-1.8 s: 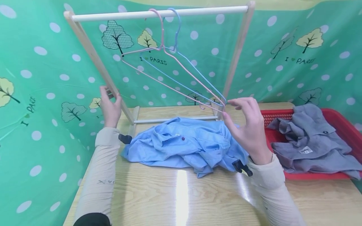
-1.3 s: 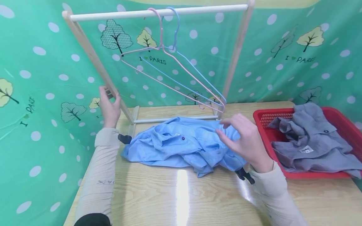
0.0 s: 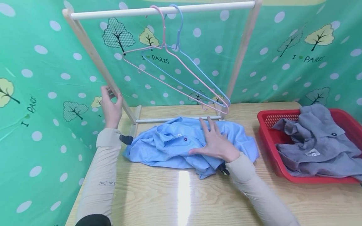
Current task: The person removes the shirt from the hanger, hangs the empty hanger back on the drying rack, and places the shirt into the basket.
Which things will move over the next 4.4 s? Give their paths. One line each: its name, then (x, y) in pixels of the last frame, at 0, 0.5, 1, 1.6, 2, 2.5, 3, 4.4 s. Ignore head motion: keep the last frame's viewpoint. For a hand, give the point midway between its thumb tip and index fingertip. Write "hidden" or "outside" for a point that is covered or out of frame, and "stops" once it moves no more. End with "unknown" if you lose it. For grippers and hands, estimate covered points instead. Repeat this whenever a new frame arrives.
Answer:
light blue shirt: (189, 145) (189, 145) (188, 145) (187, 146) (187, 149) (184, 152) (188, 153) (220, 139)
right hand: (193, 134) (191, 137) (190, 138) (190, 145) (191, 147) (195, 145) (204, 142) (241, 118)

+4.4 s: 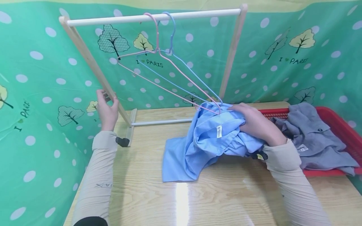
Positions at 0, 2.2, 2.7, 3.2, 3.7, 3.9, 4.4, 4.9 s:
light blue shirt: (214, 137) hidden hidden (293, 126) (283, 130) stops

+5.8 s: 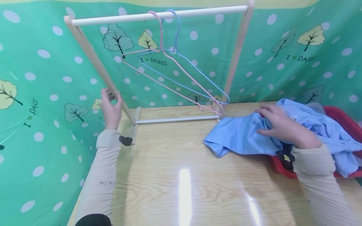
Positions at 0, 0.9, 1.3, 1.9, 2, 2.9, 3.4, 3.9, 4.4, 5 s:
right hand: (255, 122) (252, 136) (253, 131) (268, 116) (275, 111) (324, 109) (308, 133) (306, 127) (257, 132) (229, 145)

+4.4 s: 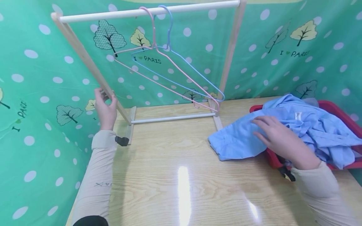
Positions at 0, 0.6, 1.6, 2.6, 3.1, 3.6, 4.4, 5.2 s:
light blue shirt: (291, 130) (291, 130) (293, 131) hidden hidden (299, 128) (297, 130) (295, 130)
right hand: (252, 129) (225, 142) (224, 150) unknown

